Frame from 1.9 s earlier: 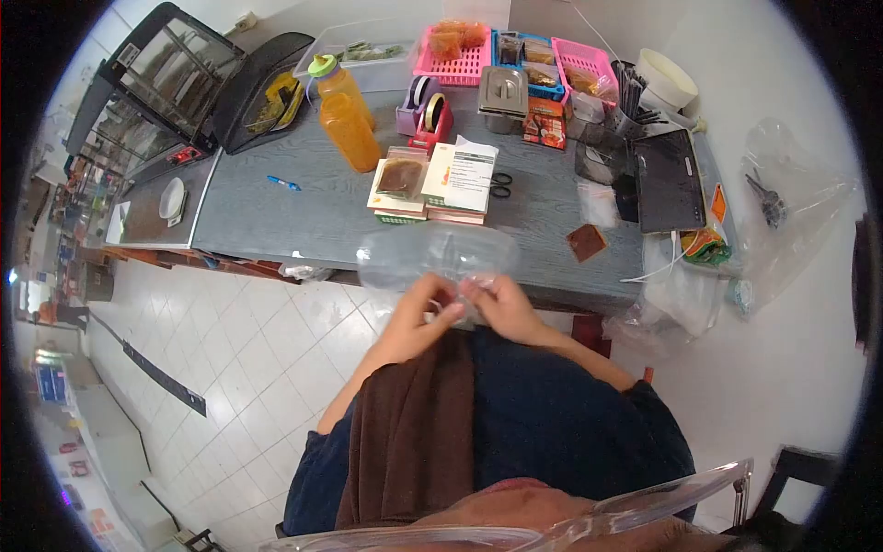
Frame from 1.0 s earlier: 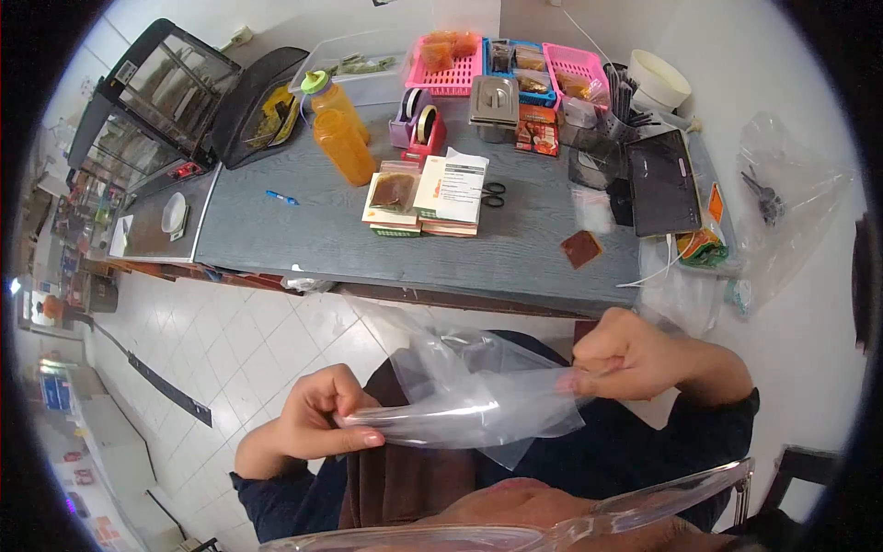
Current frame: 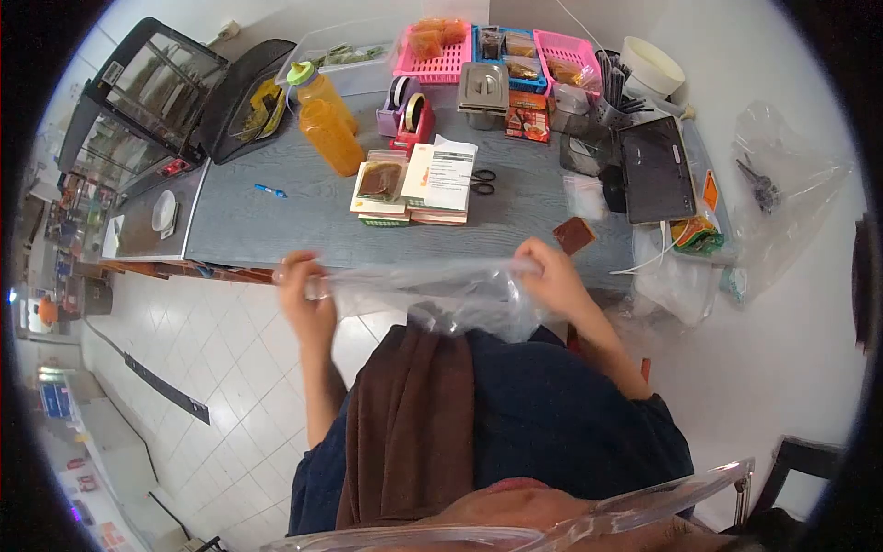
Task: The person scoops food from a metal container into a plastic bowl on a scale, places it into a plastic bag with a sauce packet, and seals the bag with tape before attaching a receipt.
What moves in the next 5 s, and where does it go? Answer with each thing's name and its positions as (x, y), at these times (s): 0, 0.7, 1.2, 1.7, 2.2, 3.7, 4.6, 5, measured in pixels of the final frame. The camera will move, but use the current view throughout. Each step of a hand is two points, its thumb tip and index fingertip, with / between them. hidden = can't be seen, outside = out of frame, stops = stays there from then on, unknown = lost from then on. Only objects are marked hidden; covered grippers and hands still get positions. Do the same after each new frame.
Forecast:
clear plastic bag: (435, 293) (478, 282) (482, 317) (501, 293) (546, 285) (537, 211) (498, 237) (498, 237)
stack of paper food boxes with order slip: (413, 186) (413, 186) (413, 186) (413, 186) (413, 186) (413, 186) (410, 179) (513, 185)
sauce packet with green garnish: (379, 179) (379, 179) (379, 179) (379, 179) (379, 179) (379, 179) (374, 183) (475, 184)
left hand: (317, 279)/(321, 273) (370, 252)/(368, 242) (381, 353)/(386, 333) (406, 324)/(402, 323) (448, 306)/(448, 284) (337, 199)/(342, 197) (357, 183)/(367, 185) (453, 176)/(455, 173)
right hand: (519, 278)/(519, 260) (579, 293)/(570, 281) (583, 292)/(572, 301) (576, 272)/(572, 269) (624, 271)/(602, 275) (509, 220)/(507, 198) (447, 169)/(452, 165) (569, 185)/(554, 191)

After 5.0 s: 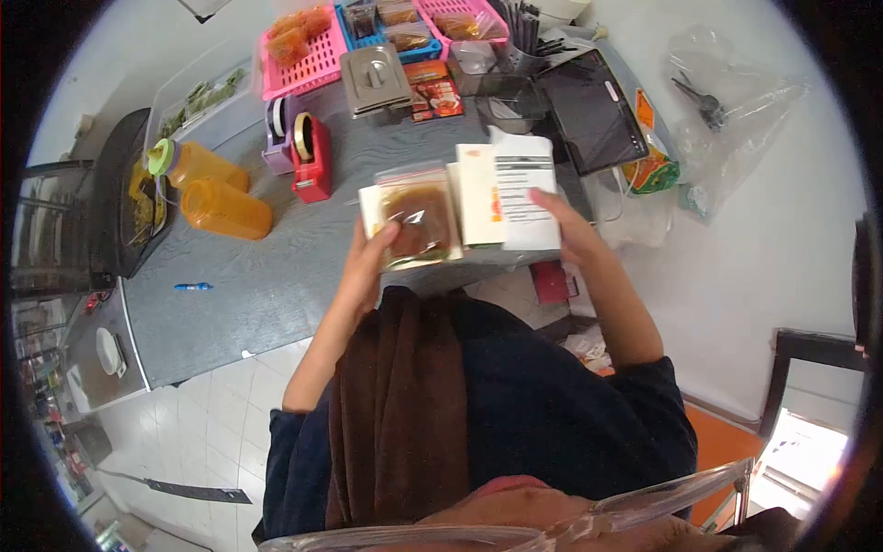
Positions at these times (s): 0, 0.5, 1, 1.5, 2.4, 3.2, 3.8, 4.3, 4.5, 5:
clear plastic bag: (577, 214) (577, 214) (577, 214) (501, 221) (510, 217) (427, 266) stops
stack of paper food boxes with order slip: (461, 207) (452, 225) (436, 234) (438, 237) (434, 238) (427, 244) stops
sauce packet with green garnish: (417, 219) (418, 235) (404, 247) (385, 247) (385, 247) (385, 247) (385, 247) (393, 255) (388, 264) (378, 280)
left hand: (390, 224)/(384, 207) (405, 242)/(393, 229) (421, 263)/(368, 210) (467, 270)/(463, 204) (457, 269)/(454, 206) (470, 281)/(454, 214) (378, 244)/(367, 229) (372, 239)/(366, 236) (366, 258)/(370, 259) (348, 278)/(352, 269)
right hand: (529, 191)/(506, 192) (505, 216)/(490, 211) (486, 221)/(477, 204) (476, 185)/(476, 196) (497, 175)/(490, 179) (506, 249)/(517, 246) (447, 250)/(447, 244) (395, 228)/(396, 212) (402, 256)/(405, 245) (383, 264)/(376, 262)

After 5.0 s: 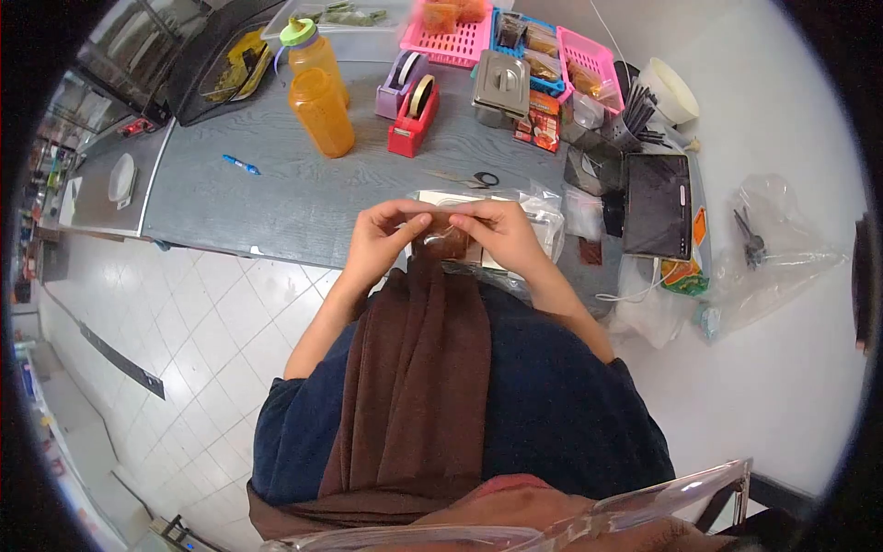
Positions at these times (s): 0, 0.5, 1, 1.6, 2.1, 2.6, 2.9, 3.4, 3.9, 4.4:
clear plastic bag: (504, 255) (504, 255) (504, 255) (493, 229) (537, 230) (632, 260) (560, 247) (539, 222) (580, 224) (643, 236)
stack of paper food boxes with order slip: (486, 248) (486, 248) (486, 248) (486, 248) (486, 248) (486, 248) (486, 248) (486, 248) (542, 229) (571, 230)
sauce packet with green garnish: (443, 236) (454, 224) (464, 224) (471, 226) (471, 226) (471, 226) (471, 226) (484, 232) (497, 238) (549, 201)
left hand: (422, 218)/(428, 213) (425, 212)/(442, 215) (401, 199)/(407, 187) (398, 219)/(386, 224) (425, 176)/(431, 186) (422, 154)/(429, 143) (502, 211)/(507, 181) (495, 244)/(506, 192) (524, 168)/(522, 155) (549, 158)/(553, 143)
right hand: (457, 224)/(450, 220) (474, 226)/(458, 197) (496, 253)/(480, 231) (561, 259)/(585, 237) (618, 244)/(604, 240) (681, 188)/(665, 182) (520, 217)/(524, 176) (448, 262)/(473, 197) (541, 273)/(564, 256) (527, 233)/(540, 215)

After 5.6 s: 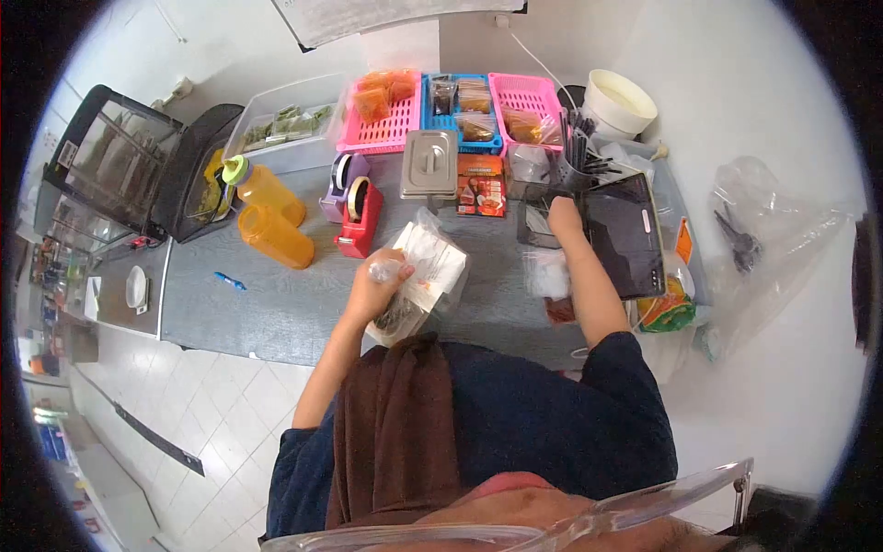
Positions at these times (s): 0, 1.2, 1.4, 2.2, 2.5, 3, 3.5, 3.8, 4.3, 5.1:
clear plastic bag: (411, 276) (396, 315) (398, 311) (389, 302) (389, 301) (387, 304) (353, 337) (271, 362) (212, 327) (213, 317)
stack of paper food boxes with order slip: (417, 280) (417, 280) (417, 280) (417, 280) (417, 280) (417, 280) (379, 319) (304, 348) (249, 321) (253, 314)
sauce packet with green garnish: (392, 315) (392, 315) (392, 315) (392, 315) (392, 315) (386, 312) (351, 358) (284, 385) (237, 344) (242, 342)
left hand: (409, 267)/(402, 264) (395, 289)/(403, 273) (399, 271)/(403, 255) (382, 267)/(374, 268) (384, 267)/(375, 268) (380, 265)/(375, 272) (319, 320)/(310, 326) (233, 362)/(228, 365) (196, 310)/(193, 314) (209, 320)/(184, 317)
right hand: (555, 208)/(555, 210) (424, 273)/(413, 259) (424, 265)/(415, 254) (401, 275)/(403, 257) (401, 275)/(401, 258) (403, 283)/(403, 283) (427, 294)/(428, 283) (371, 271)/(376, 260) (349, 226)/(355, 230) (356, 237)/(374, 228)

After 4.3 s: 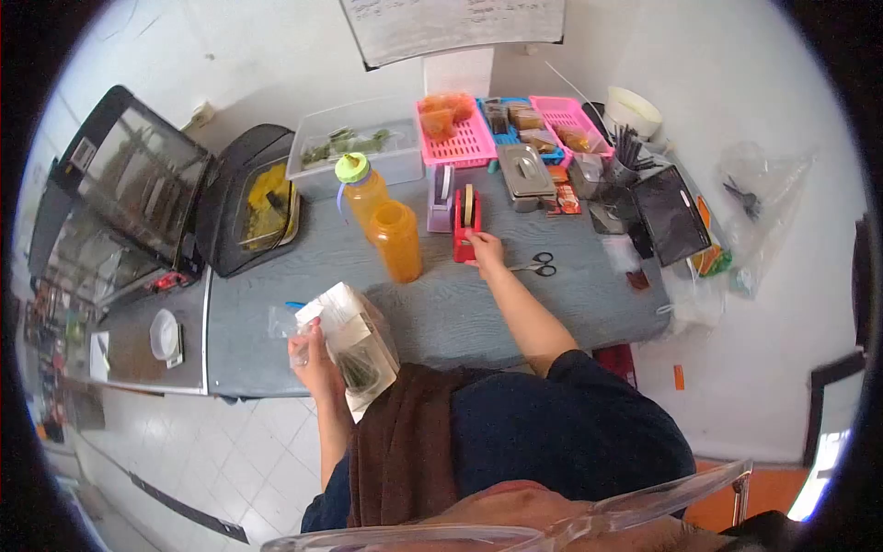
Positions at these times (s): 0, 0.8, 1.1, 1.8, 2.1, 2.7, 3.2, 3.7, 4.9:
clear plastic bag: (342, 348) (334, 339) (331, 336) (356, 345) (362, 342) (357, 339) (356, 331) (356, 331) (511, 373)
stack of paper food boxes with order slip: (349, 348) (344, 339) (341, 337) (359, 344) (365, 344) (361, 342) (361, 337) (362, 336) (515, 369)
left hand: (315, 330)/(310, 336) (329, 342)/(286, 346) (334, 346)/(286, 328) (326, 334)/(323, 328) (335, 329)/(336, 323) (342, 334)/(340, 329) (344, 333)/(342, 325) (345, 334)/(342, 326) (491, 378)/(489, 362)
right hand: (466, 230)/(466, 235) (481, 237)/(497, 228) (465, 247)/(493, 231) (477, 254)/(503, 235) (470, 251)/(500, 237) (473, 261)/(500, 249) (475, 257)/(509, 239) (473, 253)/(502, 239) (604, 429)/(628, 427)

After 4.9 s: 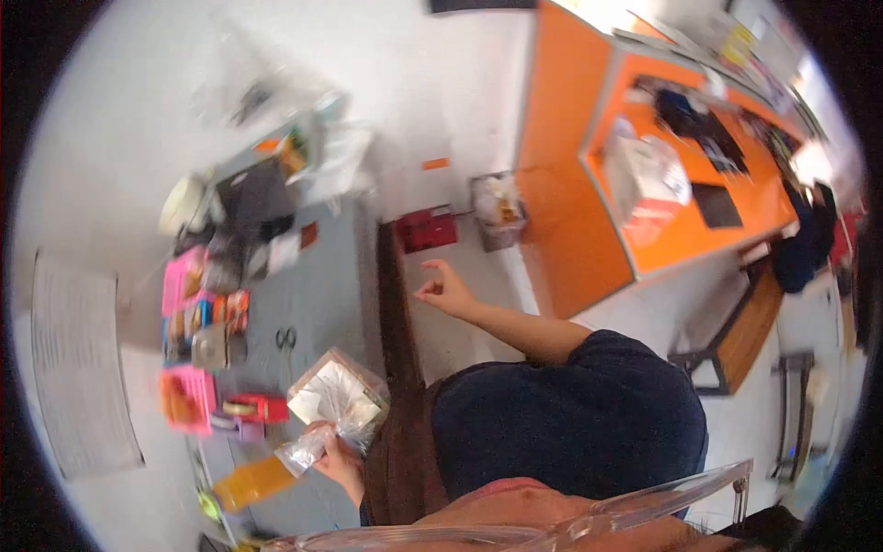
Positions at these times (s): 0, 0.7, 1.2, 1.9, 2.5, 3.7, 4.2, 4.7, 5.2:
clear plastic bag: (335, 406) (676, 199) (695, 196) (700, 167) (689, 171) stops
stack of paper food boxes with order slip: (339, 397) (704, 206) (706, 201) (689, 175) stops
sauce packet with green garnish: hidden (695, 226) (708, 210) (701, 188) stops
printed paper receipt: hidden (726, 90) (726, 90) (713, 85) (737, 169) (719, 181) (701, 188) (717, 182) (723, 146)
left hand: (328, 430)/(320, 427) (708, 153)/(708, 156) (721, 165)/(718, 173) (729, 189)/(737, 176) (727, 181)/(724, 178) (714, 197)/(712, 195) (710, 203)/(709, 205) (704, 207)/(704, 207) (711, 207)/(709, 200)
right hand: (421, 296)/(424, 268) (730, 282)/(775, 260) (724, 228)/(754, 219) (717, 90)/(745, 96) (761, 186)/(776, 179) (706, 156)/(714, 142) (669, 143)/(663, 139) (718, 217)/(715, 224) (721, 217)/(715, 219)

